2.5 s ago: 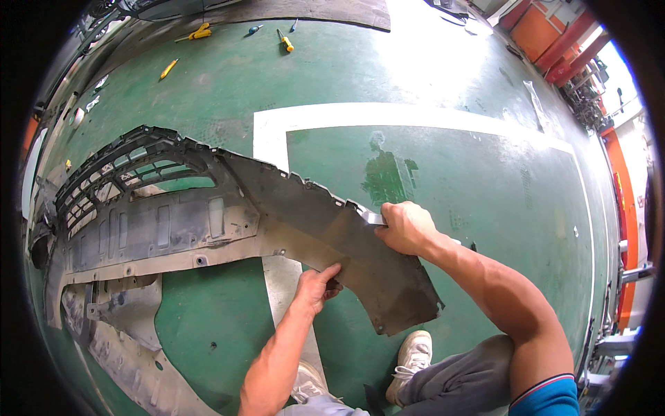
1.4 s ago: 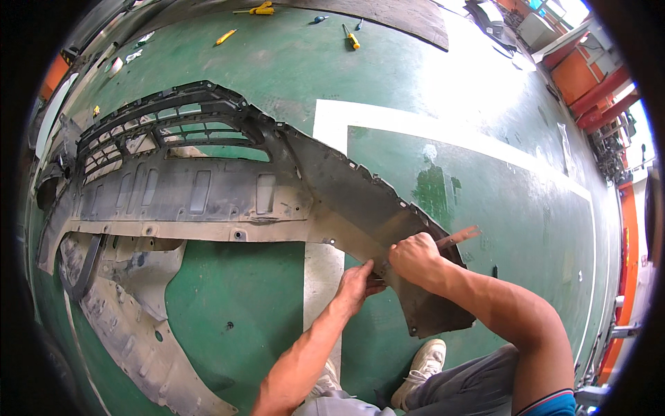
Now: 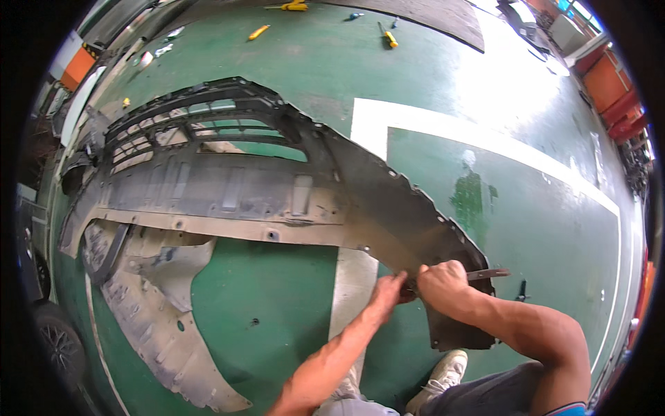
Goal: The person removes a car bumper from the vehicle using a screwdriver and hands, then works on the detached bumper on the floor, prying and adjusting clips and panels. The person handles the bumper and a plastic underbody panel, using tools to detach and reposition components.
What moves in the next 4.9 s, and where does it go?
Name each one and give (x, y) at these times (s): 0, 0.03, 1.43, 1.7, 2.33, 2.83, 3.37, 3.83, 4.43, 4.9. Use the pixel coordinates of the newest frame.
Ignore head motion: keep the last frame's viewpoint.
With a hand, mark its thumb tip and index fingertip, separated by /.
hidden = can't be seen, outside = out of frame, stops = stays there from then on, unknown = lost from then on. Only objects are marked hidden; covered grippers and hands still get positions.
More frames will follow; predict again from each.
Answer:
flat metal pry tool: (473, 276) (472, 273) (421, 291) (419, 289) (421, 288) (424, 291) (424, 281) (443, 303) (412, 284) (414, 286)
right hand: (428, 286)/(430, 281) (428, 286)/(431, 280) (418, 297)/(428, 300) (415, 296)/(422, 304) (416, 296)/(429, 307) (420, 297)/(430, 309) (433, 287)/(436, 286) (420, 293)/(430, 293) (421, 295)/(426, 291) (419, 293)/(428, 287)

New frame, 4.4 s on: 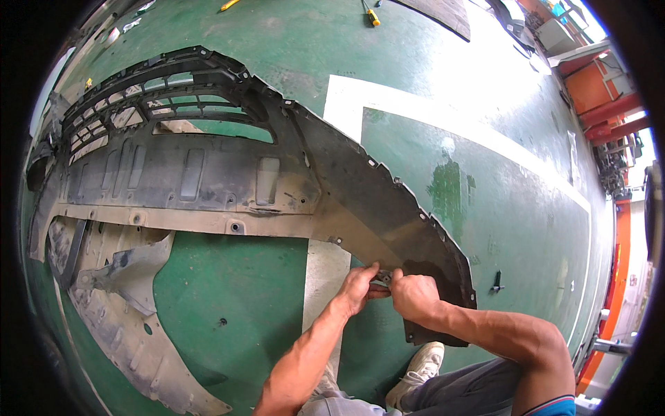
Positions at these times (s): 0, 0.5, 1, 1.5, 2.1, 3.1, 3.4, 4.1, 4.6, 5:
black lower bumper panel with grille: (231, 172) (231, 171) (231, 167) (199, 158) stops
flat metal pry tool: (387, 277) (389, 279) (414, 301) (462, 290) (499, 280) (503, 290) (500, 286) (515, 276) (521, 321) (522, 364)
small metal clips: hidden hidden hidden (330, 280) (321, 297) (335, 313) (341, 318) (295, 350) outside hidden
left hand: (375, 262)/(388, 270) (376, 256)/(388, 269) (381, 246)/(389, 262) (333, 284)/(333, 275) (322, 304)/(321, 294) (342, 320)/(341, 309) (349, 326)/(348, 315) (303, 360)/(299, 344) outside outside
right hand: (396, 289)/(402, 285) (395, 286)/(403, 280) (391, 288)/(406, 285) (437, 268)/(444, 274) (487, 256)/(481, 260) (501, 261)/(494, 267) (496, 259)/(493, 264) (509, 265)/(512, 266) (519, 353)/(518, 355) (523, 374)/(527, 377)

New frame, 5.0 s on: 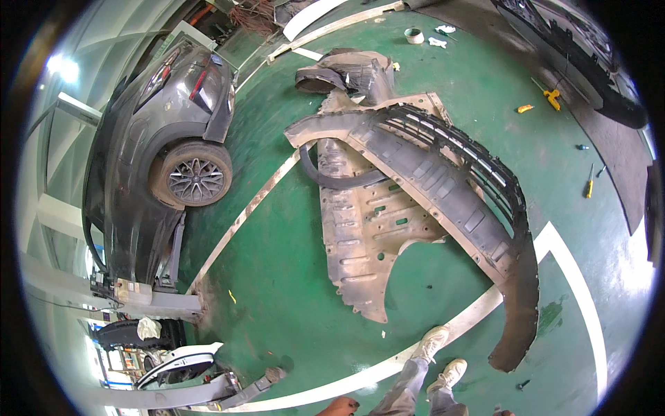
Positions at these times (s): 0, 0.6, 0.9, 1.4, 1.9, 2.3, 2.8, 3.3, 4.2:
flat metal pry tool: (505, 404) outside outside outside (441, 415) (384, 383) (329, 335) (316, 218) (332, 138)
small metal clips: hidden hidden hidden hidden hidden hidden (214, 287) (237, 190) (315, 151)
left hand: (353, 411)/(350, 412) outside outside (309, 410)/(306, 410) (273, 405)/(272, 406) (223, 350)/(227, 352) (211, 282)/(216, 283) (239, 185)/(244, 189) (316, 143)/(320, 147)
right hand: (498, 415)/outside outside outside outside (437, 414)/outside (377, 380)/(389, 386) (329, 324)/(336, 332) (315, 213)/(316, 223) (329, 138)/(334, 141)

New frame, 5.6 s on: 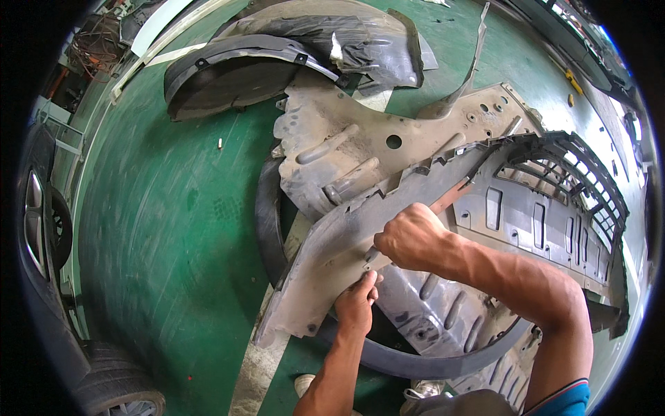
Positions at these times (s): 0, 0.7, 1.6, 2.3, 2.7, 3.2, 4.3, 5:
flat metal pry tool: (431, 211) (428, 230) (440, 261) (425, 249) (464, 236) (481, 233) stops
small metal clips: hidden hidden (369, 290) (370, 292) (396, 296) (427, 276) (425, 270) (423, 271)
left hand: (372, 272)/(374, 274) (368, 274)/(373, 272) (358, 263)/(368, 275) (367, 274)/(374, 273) (395, 271)/(401, 280) (424, 246)/(425, 259) (422, 243)/(426, 257) (416, 242)/(425, 250)
right hand: (392, 248)/(399, 245) (386, 263)/(397, 253) (389, 274)/(397, 265) (420, 257)/(430, 251) (458, 242)/(469, 243) (449, 240)/(460, 238) (440, 250)/(452, 241) (440, 246)/(452, 240)

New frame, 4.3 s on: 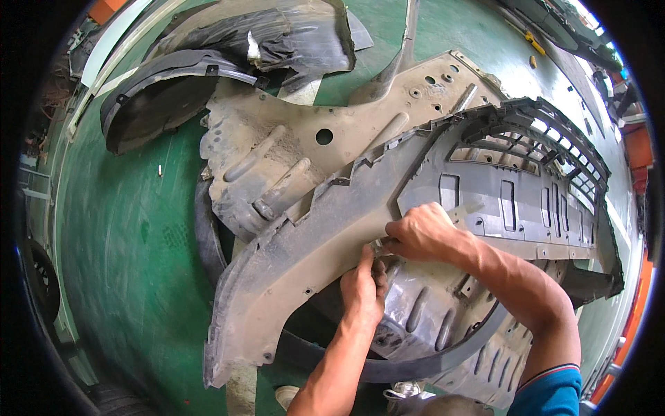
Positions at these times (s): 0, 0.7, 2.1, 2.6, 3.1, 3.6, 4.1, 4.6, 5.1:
flat metal pry tool: (428, 226) (434, 225) (433, 235) (406, 273) (440, 311) outside outside outside hidden
small metal clips: (376, 275) (374, 275) (372, 273) (384, 276) (371, 294) outside hidden hidden hidden
left hand: (368, 246)/(376, 260) (362, 246)/(374, 252) (364, 244)/(375, 250) (385, 259)/(390, 259) (363, 274)/(377, 275) outside unknown
right hand: (390, 250)/(405, 238) (390, 247)/(404, 238) (403, 250)/(412, 243) (411, 282)/(414, 281) (416, 315)/(431, 312) outside outside outside unknown

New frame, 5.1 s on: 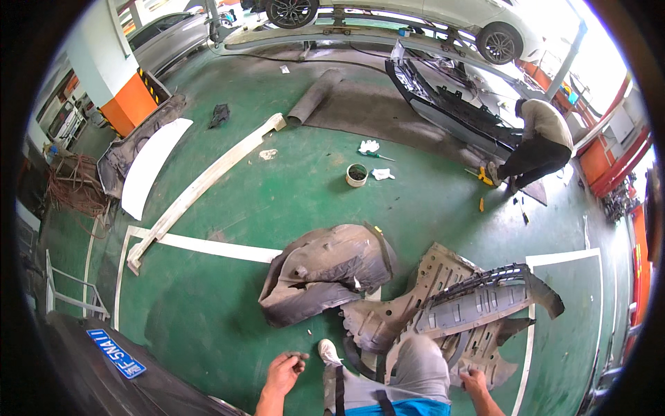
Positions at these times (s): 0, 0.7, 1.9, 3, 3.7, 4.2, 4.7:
flat metal pry tool: (464, 371) (452, 274) (447, 100) (448, 78) (445, 72) (446, 63) (437, 69)
small metal clips: (297, 361) (360, 255) (423, 88) (440, 79) (434, 69) stops
left hand: (295, 358)/(298, 355) (356, 253)/(356, 247) (420, 84)/(427, 89) (441, 78)/(442, 81) (435, 68)/(436, 71) (431, 61)/(432, 64) (428, 68)/(428, 71)
right hand: (459, 376)/(462, 382) (450, 274)/(452, 282) (441, 98)/(442, 98) (448, 77)/(450, 80) (439, 69)/(441, 72) (439, 60)/(439, 62) (433, 65)/(432, 68)

